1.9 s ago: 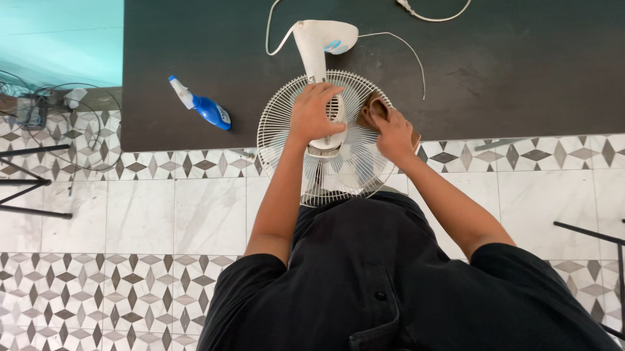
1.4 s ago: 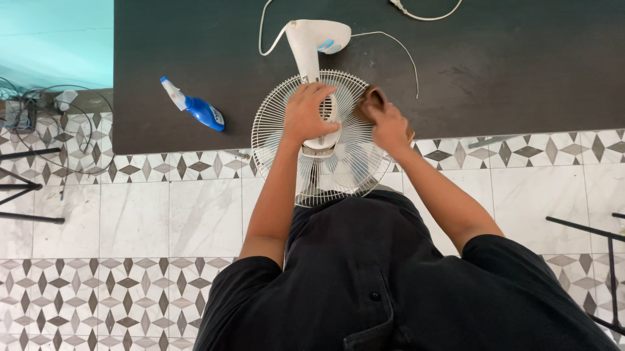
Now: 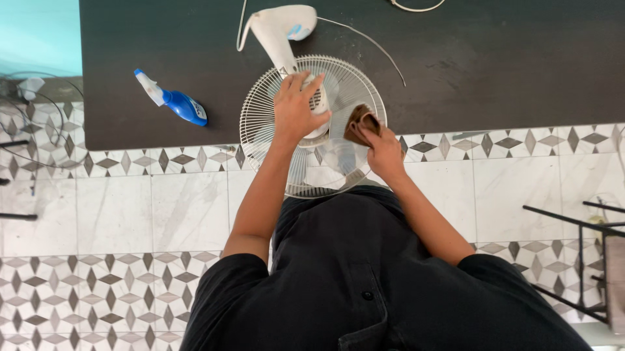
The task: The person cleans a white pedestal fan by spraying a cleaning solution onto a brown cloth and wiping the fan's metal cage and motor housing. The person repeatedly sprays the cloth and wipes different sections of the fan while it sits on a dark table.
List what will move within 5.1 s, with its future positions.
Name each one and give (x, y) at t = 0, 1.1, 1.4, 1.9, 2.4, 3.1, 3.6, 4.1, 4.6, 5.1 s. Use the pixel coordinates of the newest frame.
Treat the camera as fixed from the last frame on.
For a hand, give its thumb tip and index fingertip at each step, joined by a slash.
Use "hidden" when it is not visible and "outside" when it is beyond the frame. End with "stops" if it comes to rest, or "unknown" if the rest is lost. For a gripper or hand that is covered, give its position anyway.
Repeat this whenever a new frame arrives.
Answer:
white fan with wire cage: (309, 110) (311, 99) stops
folded brown cloth: (363, 127) (365, 132) (368, 132) (391, 148) (382, 152) (381, 149) (377, 144) (378, 148) (386, 153) (370, 162)
blue spray bottle with white trigger: (178, 101) (178, 101) (186, 131) (270, 152) (381, 143) (372, 138) (239, 108) (191, 103) (189, 98) (189, 98)
left hand: (327, 113)/(321, 76) (198, 107)/(161, 114) (192, 94)/(175, 93) (306, 145)/(303, 127) (375, 158)/(360, 150) (368, 155)/(358, 150) (236, 98)/(231, 95) (190, 79)/(181, 86) (213, 122)/(186, 123) (319, 110)/(324, 55)
right hand: (373, 148)/(362, 129) (375, 151)/(362, 130) (381, 152)/(366, 131) (401, 151)/(387, 124) (395, 155)/(387, 127) (393, 152)/(386, 125) (383, 152)/(376, 123) (384, 152)/(379, 127) (393, 154)/(393, 131) (379, 154)/(375, 148)

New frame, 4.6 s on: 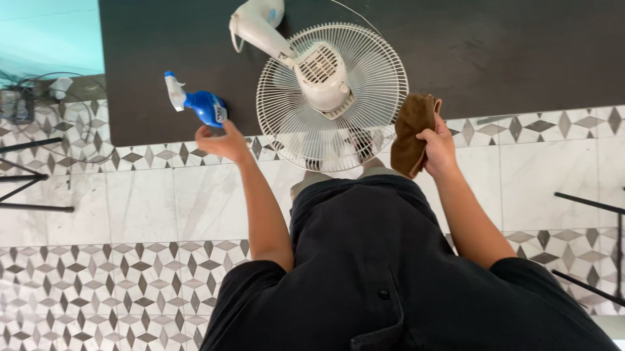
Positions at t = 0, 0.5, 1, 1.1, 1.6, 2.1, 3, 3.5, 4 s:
white fan with wire cage: (323, 79) (330, 80) (333, 98) (334, 99) (330, 102) stops
folded brown cloth: (413, 134) (395, 143) (400, 159) (414, 153) (405, 64) (381, 81) (375, 96) (375, 91) (384, 87)
left hand: (231, 115)/(205, 118) (339, 93)/(340, 33) (338, 116)/(341, 63) (338, 119)/(343, 65) stops
right hand: (421, 135)/(420, 109) (405, 134)/(400, 127) (410, 154)/(407, 144) (426, 150)/(434, 134) (405, 78)/(398, 53) (384, 95)/(376, 77) (363, 107)/(364, 66) (370, 96)/(369, 63) (371, 94)/(376, 62)

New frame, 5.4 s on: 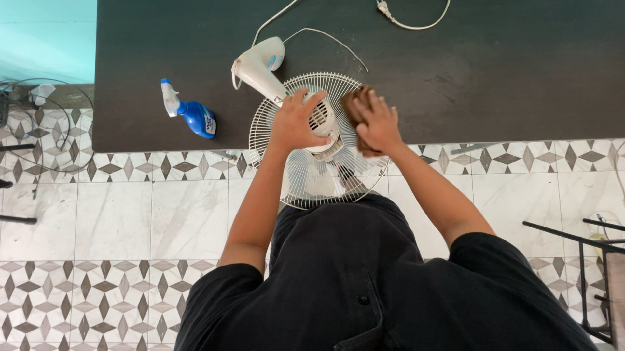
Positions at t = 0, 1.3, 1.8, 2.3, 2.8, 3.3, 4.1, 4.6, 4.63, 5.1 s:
right hand: (360, 126)/(357, 101) (361, 127)/(363, 100) (356, 133)/(357, 106) (368, 123)/(372, 97) (364, 129)/(364, 104) (365, 127)/(366, 101) (357, 142)/(351, 118) (356, 137)/(350, 111) (356, 139)/(349, 113) (366, 125)/(365, 100)

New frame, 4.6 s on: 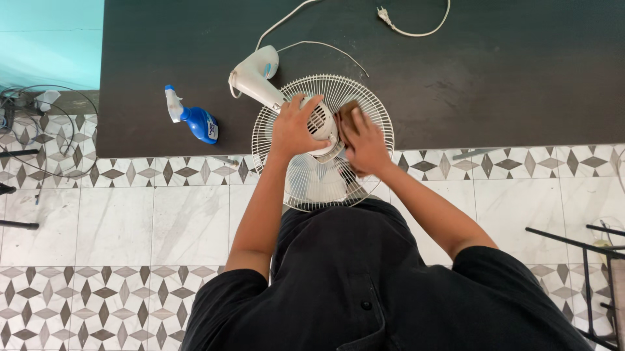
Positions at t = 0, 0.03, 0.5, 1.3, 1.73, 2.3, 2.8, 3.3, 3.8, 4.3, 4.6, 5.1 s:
folded brown cloth: (354, 134) (354, 134) (367, 125) (372, 114) (365, 125) (381, 114) (383, 115) (377, 119) (376, 120) (370, 121) (356, 133) (354, 130)
right hand: (354, 145)/(348, 119) (354, 147)/(347, 121) (364, 134)/(363, 109) (369, 118)/(368, 94) (366, 134)/(360, 110) (377, 120)/(375, 96) (378, 123)/(377, 99) (375, 128)/(371, 102) (374, 129)/(371, 104) (370, 131)/(366, 106) (357, 145)/(350, 120) (357, 143)/(350, 118)

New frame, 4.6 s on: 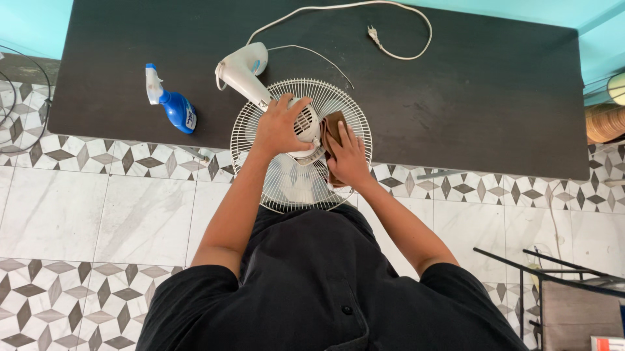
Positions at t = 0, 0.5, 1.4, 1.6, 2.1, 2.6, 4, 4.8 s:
folded brown cloth: (337, 144) (335, 141) (349, 130) (333, 141) (333, 138) (330, 138) (345, 127) (336, 133)
right hand: (337, 156)/(333, 131) (337, 154)/(334, 129) (342, 142)/(348, 117) (332, 155)/(332, 128) (332, 150)/(333, 124) (328, 152)/(328, 127) (341, 135)/(345, 114) (337, 145)/(336, 123)

